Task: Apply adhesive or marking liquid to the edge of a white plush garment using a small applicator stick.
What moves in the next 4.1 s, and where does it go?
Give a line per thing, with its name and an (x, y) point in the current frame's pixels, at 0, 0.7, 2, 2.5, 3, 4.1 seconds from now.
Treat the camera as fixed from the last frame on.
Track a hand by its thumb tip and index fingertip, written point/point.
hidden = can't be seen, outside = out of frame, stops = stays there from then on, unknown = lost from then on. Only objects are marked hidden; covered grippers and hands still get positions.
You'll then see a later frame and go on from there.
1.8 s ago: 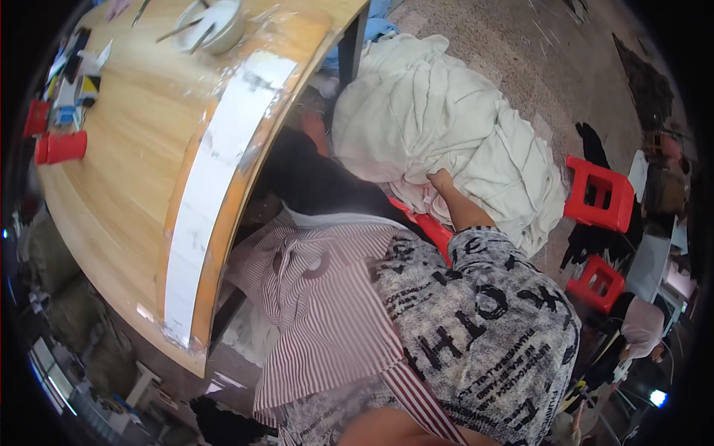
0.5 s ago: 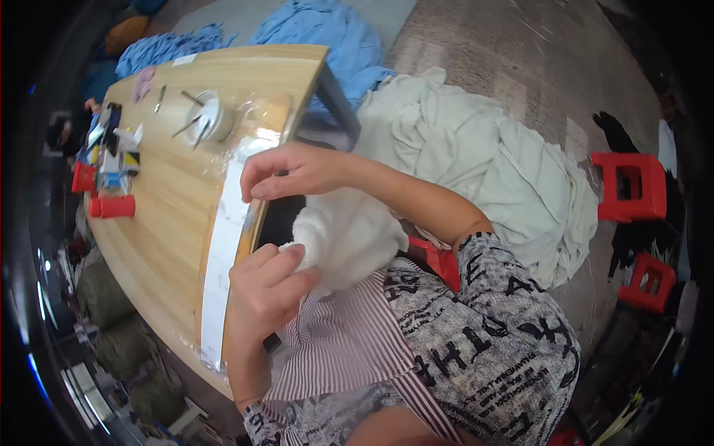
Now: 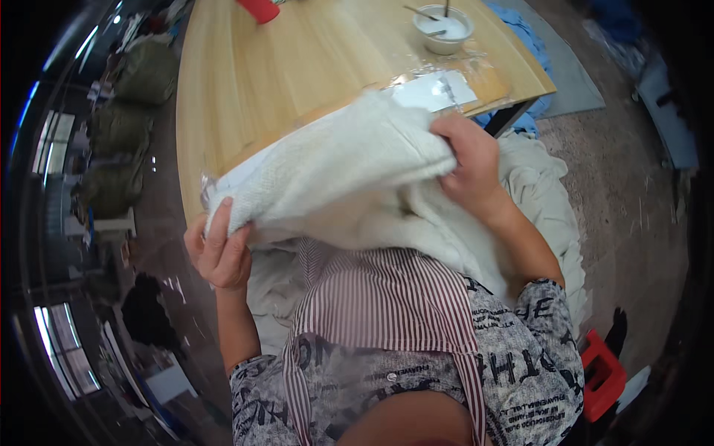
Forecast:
white plush garment: (351, 178) (362, 215) (299, 224) (320, 210) (339, 201) (349, 207)
left hand: (243, 228)/(242, 225) (356, 232)/(358, 218) (175, 227)/(184, 219) (217, 213)/(221, 212) (236, 199)/(233, 200) (400, 179)/(402, 179)
right hand: (431, 153)/(431, 130) (395, 214)/(388, 210) (476, 122)/(472, 109) (410, 111)/(409, 107) (415, 111)/(415, 108) (396, 146)/(402, 151)

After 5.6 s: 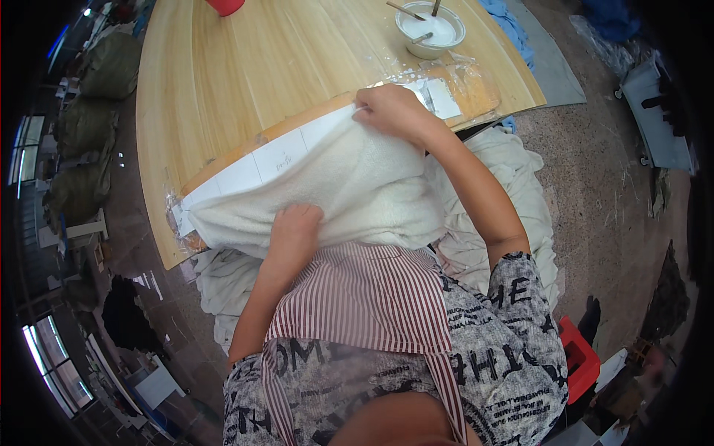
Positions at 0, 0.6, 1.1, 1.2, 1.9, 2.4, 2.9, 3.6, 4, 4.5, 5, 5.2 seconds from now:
white plush garment: (335, 195) (316, 184) (314, 185) (313, 188) (301, 193) (298, 196) (290, 199) (283, 202) (297, 197) (314, 199) (338, 262) (370, 258)
thin applicator stick: (422, 38) (422, 38) (424, 31) (438, 16) (371, 107) (330, 120) (265, 148) (202, 178) (437, 28) (431, 44) stops
left hand: (318, 229)/(317, 223) (381, 165)/(365, 133) (377, 168)/(368, 128) (378, 166)/(370, 127) (379, 167)/(375, 128) (385, 153)/(385, 127) (387, 154)/(379, 124) (394, 150)/(383, 124) (384, 158)/(381, 127) (277, 165)/(275, 146) (277, 223)/(280, 208) (344, 183)/(345, 162)
right hand: (357, 110)/(362, 106) (407, 102)/(417, 94) (418, 21)/(427, 20) (431, 16)/(436, 14) (384, 99)/(382, 104) (345, 107)/(343, 109) (270, 144)/(272, 142) (217, 173)/(215, 166) (440, 26)/(448, 19) (404, 138)/(417, 136) (412, 284)/(410, 275) (472, 331)/(470, 317)

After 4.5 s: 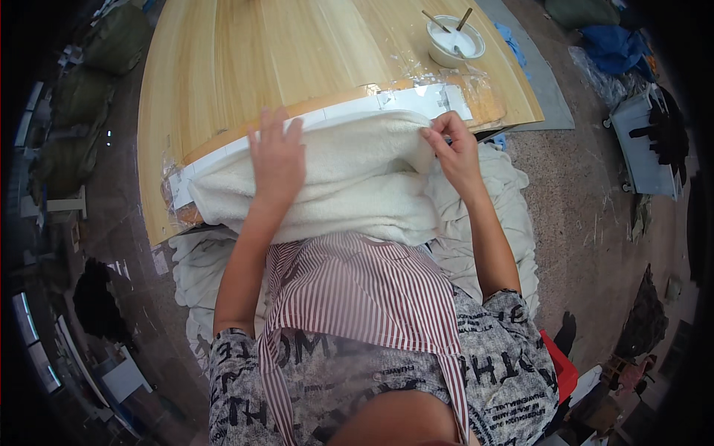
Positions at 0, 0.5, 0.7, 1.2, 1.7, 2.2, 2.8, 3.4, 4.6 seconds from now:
white plush garment: (329, 181) (356, 241) (378, 245) (384, 246) (373, 272) (354, 224) (366, 214) (354, 213) (348, 190)
left hand: (294, 143)/(296, 124) (287, 201)/(291, 187) (351, 174)/(353, 155) (357, 200)/(363, 197) (208, 166)/(193, 169) (273, 191)/(271, 184) (352, 124)/(339, 126) (361, 157)/(341, 166) (321, 174)/(349, 156)
right hand: (423, 133)/(434, 133) (428, 266)/(425, 258) (483, 314)/(482, 300) (485, 292)/(479, 293) (514, 262)/(516, 241) (421, 261)/(413, 248) (442, 230)/(440, 212) (374, 158)/(377, 139) (414, 78)/(420, 72)

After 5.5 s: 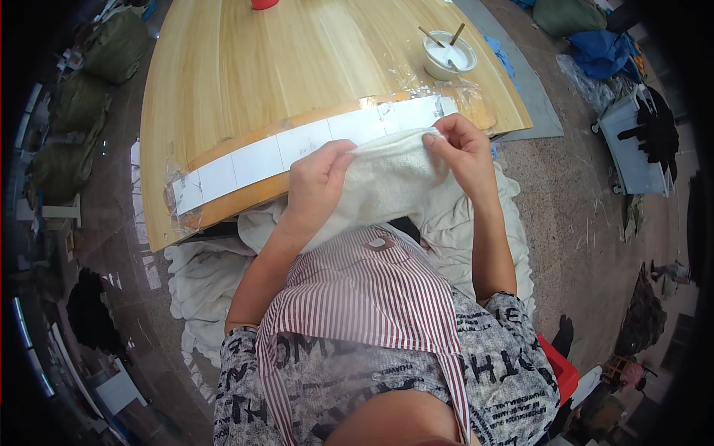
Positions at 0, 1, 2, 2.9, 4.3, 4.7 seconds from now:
white plush garment: (374, 190) (353, 206) (253, 69) (247, 106) (290, 95) (287, 85)
left hand: (347, 158)/(346, 148) (349, 216)/(342, 197) (182, 141)/(178, 115) (172, 193)/(170, 203) (383, 171)/(382, 129) (377, 167)/(382, 129)
right hand: (432, 135)/(435, 129) (434, 203)/(419, 195) (390, 95)/(382, 87) (394, 141)/(386, 131) (440, 89)/(446, 81) (447, 56)/(445, 54)

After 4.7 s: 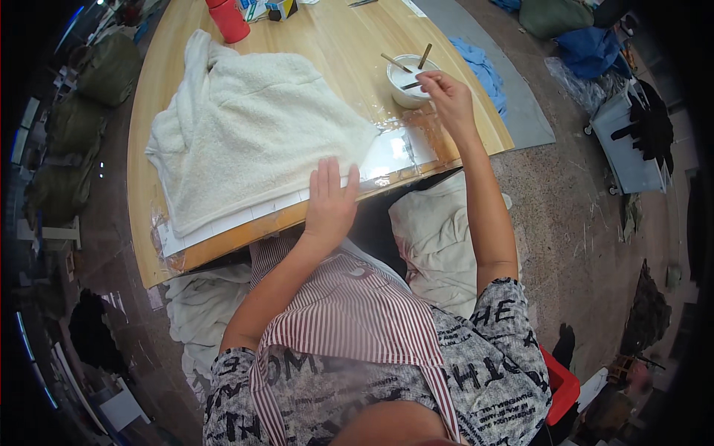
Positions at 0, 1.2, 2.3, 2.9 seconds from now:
white plush garment: (257, 128) (255, 143) (241, 142) (239, 141)
thin applicator stick: (415, 84) (368, 161) (248, 193) (205, 211)
left hand: (351, 205)/(353, 168) (348, 199)/(356, 170) (357, 188)/(354, 163) (361, 191)/(359, 169)
right hand: (418, 81)/(416, 79) (386, 151)/(383, 154) (258, 184)/(261, 182) (213, 203)/(216, 198)

